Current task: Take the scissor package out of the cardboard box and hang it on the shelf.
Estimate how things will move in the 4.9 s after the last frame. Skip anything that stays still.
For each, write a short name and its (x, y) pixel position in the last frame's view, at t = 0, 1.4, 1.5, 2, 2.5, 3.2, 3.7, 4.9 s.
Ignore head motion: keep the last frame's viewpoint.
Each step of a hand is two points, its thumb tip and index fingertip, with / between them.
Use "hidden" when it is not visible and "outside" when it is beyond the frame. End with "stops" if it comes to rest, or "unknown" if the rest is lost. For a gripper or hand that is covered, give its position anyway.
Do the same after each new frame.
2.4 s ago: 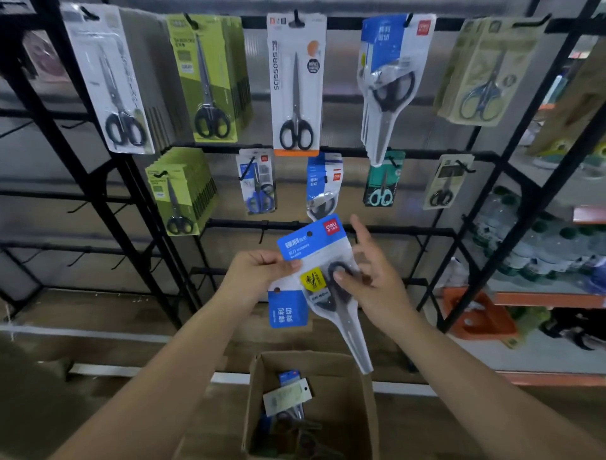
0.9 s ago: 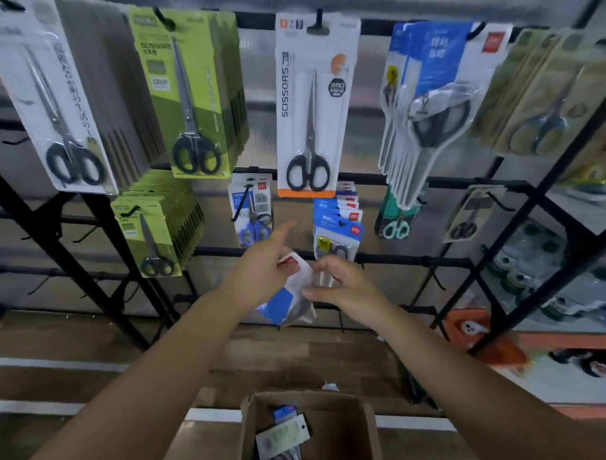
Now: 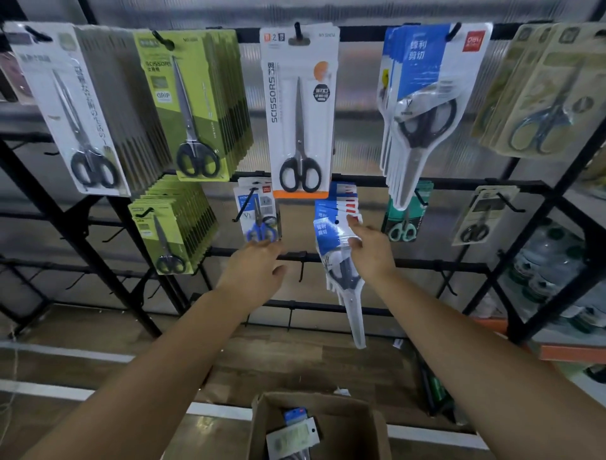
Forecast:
blue-white pack of black scissors: (342, 261) hidden hidden hidden hidden (342, 231) stops
lime-green pack of black scissors: (293, 439) (293, 439) (293, 439) (301, 434) (279, 436) (241, 308) (262, 276) (254, 302)
blue-white pack of red scissors: hidden outside outside outside (318, 456) (317, 302) (312, 277) (319, 289)
left hand: (285, 260)/(285, 245) outside outside (294, 458)/(286, 421) (267, 458)/outside (240, 338)/(257, 342) (266, 279)/(292, 279) (241, 301)/(253, 310)
right hand: (354, 238)/(350, 214) outside outside outside/(315, 457) outside (372, 362)/(364, 361) (365, 349)/(357, 359) (306, 306)/(319, 279)

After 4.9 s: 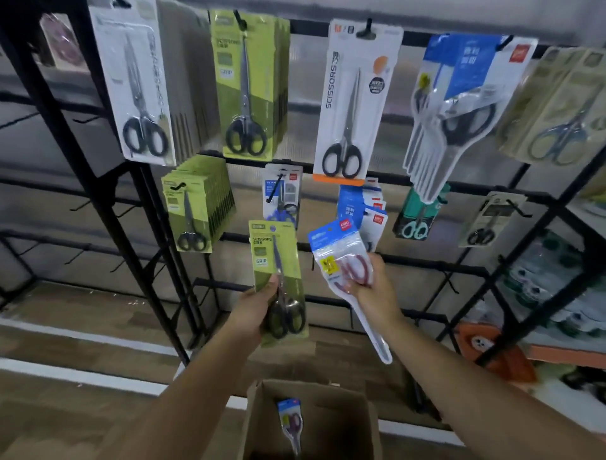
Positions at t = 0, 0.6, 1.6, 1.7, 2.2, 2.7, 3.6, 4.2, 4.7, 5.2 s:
lime-green pack of black scissors: (278, 281) (284, 258) (258, 261) (246, 262) (159, 226) (194, 225) stops
blue-white pack of red scissors: (347, 270) (367, 255) (358, 242) stops
red scissors pack with folded header: outside outside outside outside outside outside outside outside outside (290, 445)
left hand: (277, 275)/(286, 284) (286, 255)/(291, 266) (262, 267)/(264, 265) (247, 269)/(248, 265) (152, 238)/(158, 228) (172, 239)/(178, 227) (280, 420)/(275, 411) outside outside (266, 457)/(258, 456)
right hand: (338, 283)/(350, 260) (363, 263)/(375, 221) (284, 262)/(301, 228) (264, 267)/(275, 222) (188, 219)/(179, 175) (199, 229)/(199, 210) (383, 415)/(376, 400) outside outside (296, 452)/(310, 435)

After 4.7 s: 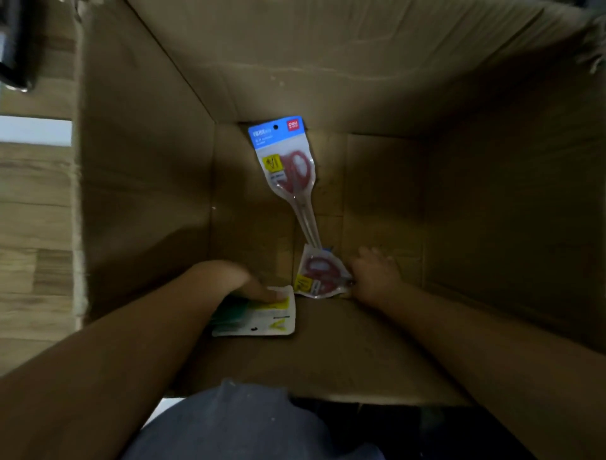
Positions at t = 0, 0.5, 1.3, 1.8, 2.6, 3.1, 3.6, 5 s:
blue-white pack of red scissors: (289, 171) (289, 171) (302, 178) (279, 184) hidden hidden hidden hidden
red scissors pack with folded header: (322, 274) (290, 213) (291, 235) (337, 213) hidden hidden hidden hidden
teal pack of small scissors: (230, 311) (214, 281) (244, 224) (247, 247) hidden hidden hidden hidden
left hand: (280, 301)/(243, 282) (243, 234)/(229, 232) (230, 193)/(235, 194) (221, 218)/(228, 217) unknown
right hand: (341, 283)/(347, 265) (304, 223)/(332, 192) (296, 249)/(316, 224) (345, 241)/(347, 234) unknown

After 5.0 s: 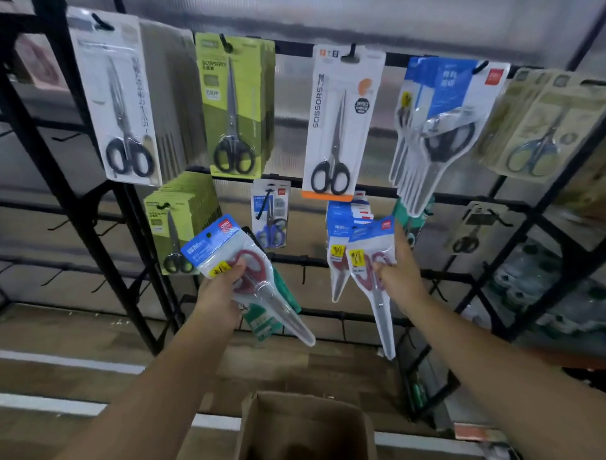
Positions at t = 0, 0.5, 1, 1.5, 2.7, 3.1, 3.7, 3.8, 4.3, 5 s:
blue-white pack of red scissors: (244, 272) (248, 252) (248, 249) (245, 253) (355, 243) (450, 142) (451, 131) stops
red scissors pack with folded header: (373, 267) (359, 266) (357, 264) (348, 245) hidden (347, 256) stops
teal pack of small scissors: (268, 308) (269, 287) (269, 280) (270, 286) (323, 253) (328, 193) (324, 201) (321, 206) (290, 235) (362, 279)
left hand: (244, 261)/(244, 258) (249, 240)/(248, 235) (247, 236)/(248, 234) (247, 241)/(246, 238) (329, 241)/(331, 228) (324, 183)/(325, 165) (316, 192)/(321, 174) (311, 195)/(317, 178) (267, 231)/(225, 207) (348, 280)/(349, 281)
right hand: (371, 261)/(380, 223) (360, 257)/(367, 223) (358, 256)/(370, 224) (320, 255)/(324, 248) (362, 221)/(391, 188) (485, 93)/(529, 59) (479, 106)/(494, 75) (450, 135)/(457, 109) (323, 239)/(323, 238) (365, 284)/(392, 240)

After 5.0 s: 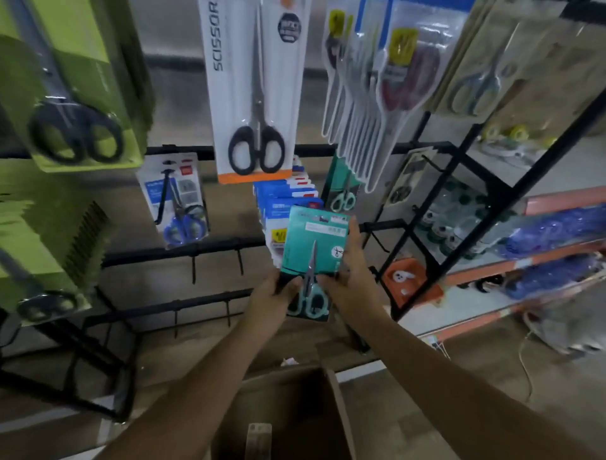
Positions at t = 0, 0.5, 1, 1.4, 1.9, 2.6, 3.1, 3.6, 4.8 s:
teal pack of small scissors: (312, 263) (366, 220) (355, 218) (355, 194) stops
beige pack of purple scissors: (258, 442) (258, 442) (258, 442) (258, 442) (258, 442) (258, 442) (258, 442) (263, 449) (123, 382)
left hand: (301, 275)/(301, 272) (361, 244)/(352, 240) (362, 230)/(348, 229) (384, 223)/(370, 215) (384, 274)/(370, 259) outside outside (264, 451)/(245, 438) (113, 394)/(91, 381)
right hand: (322, 275)/(347, 219) (392, 222)/(398, 173) (381, 204)/(375, 175) (385, 208)/(375, 182) (405, 266)/(398, 225) (372, 456)/(356, 392) (308, 448)/(296, 428) (285, 423)/(282, 401) (242, 299)/(191, 256)

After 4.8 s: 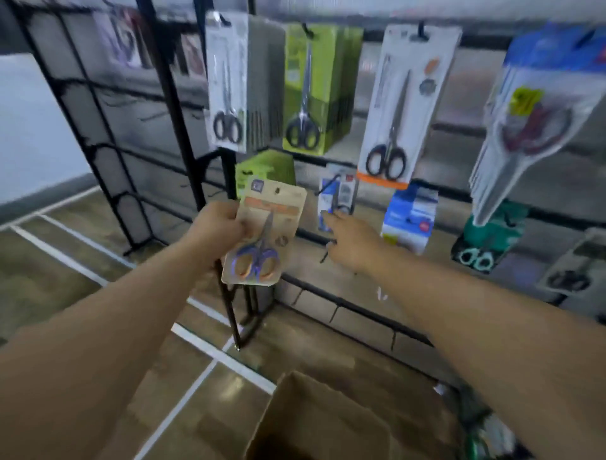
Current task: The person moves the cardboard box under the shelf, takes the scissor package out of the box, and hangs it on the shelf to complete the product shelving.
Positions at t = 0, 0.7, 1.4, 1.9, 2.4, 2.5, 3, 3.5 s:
beige pack of purple scissors: (264, 233) (207, 113) (267, 210) (340, 278) (482, 258) (525, 247) outside outside
left hand: (260, 227)/(256, 225) (199, 103)/(204, 94) (258, 200)/(265, 194) (329, 269)/(333, 266) (467, 244)/(472, 241) (504, 237)/(518, 230) outside outside
right hand: (332, 241)/(319, 207) (295, 119)/(267, 80) (377, 232)/(368, 199) (475, 305)/(455, 288) (558, 270)/(544, 244) (570, 255)/(577, 211) outside outside

